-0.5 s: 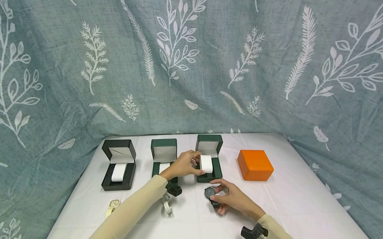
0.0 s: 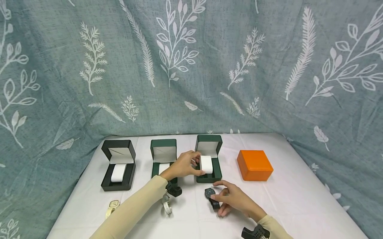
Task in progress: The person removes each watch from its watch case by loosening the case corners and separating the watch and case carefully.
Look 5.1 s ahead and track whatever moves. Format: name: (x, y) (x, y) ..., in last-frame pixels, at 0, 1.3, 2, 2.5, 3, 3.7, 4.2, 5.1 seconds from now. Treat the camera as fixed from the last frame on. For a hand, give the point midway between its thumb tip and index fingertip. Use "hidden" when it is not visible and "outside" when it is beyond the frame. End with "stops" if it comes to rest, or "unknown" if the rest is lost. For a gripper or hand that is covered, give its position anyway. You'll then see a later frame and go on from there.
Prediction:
right hand: (216, 187) (220, 166) stops

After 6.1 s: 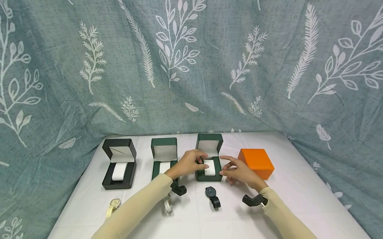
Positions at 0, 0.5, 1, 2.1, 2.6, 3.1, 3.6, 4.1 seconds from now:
left hand: (212, 160) (224, 159) (237, 161) (253, 161) (249, 161) (250, 164) stops
right hand: (223, 163) (230, 160) (243, 157) (264, 156) stops

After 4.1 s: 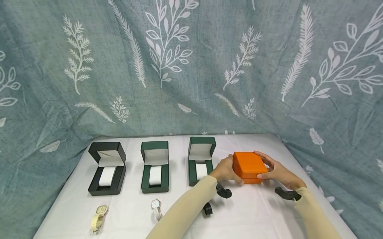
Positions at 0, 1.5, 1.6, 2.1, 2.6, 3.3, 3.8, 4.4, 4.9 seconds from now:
orange watch case: (250, 167) (248, 166) (248, 165) (248, 163) stops
right hand: (259, 162) (258, 150) (258, 148) (259, 145) (261, 139) (259, 140) (263, 148) (259, 160) (258, 163)

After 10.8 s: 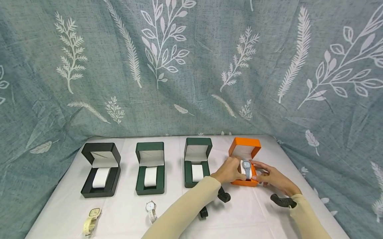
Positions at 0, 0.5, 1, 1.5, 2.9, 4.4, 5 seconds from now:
gray-blue wristwatch: (247, 169) (246, 168) (248, 169) (249, 168) (252, 168) (257, 171) (257, 175)
left hand: (246, 171) (245, 170) (246, 171) (248, 171) (248, 171) (243, 169) (240, 164)

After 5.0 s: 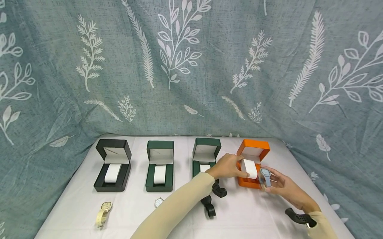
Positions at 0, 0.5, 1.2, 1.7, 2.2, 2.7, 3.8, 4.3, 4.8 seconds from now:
gray-blue wristwatch: (266, 177) (266, 183) (265, 190) (264, 195) (262, 199) (261, 201) (260, 207) stops
right hand: (265, 174) (266, 179) (266, 186) (266, 191) (267, 193) (266, 194) (264, 195) (265, 194) (270, 185)

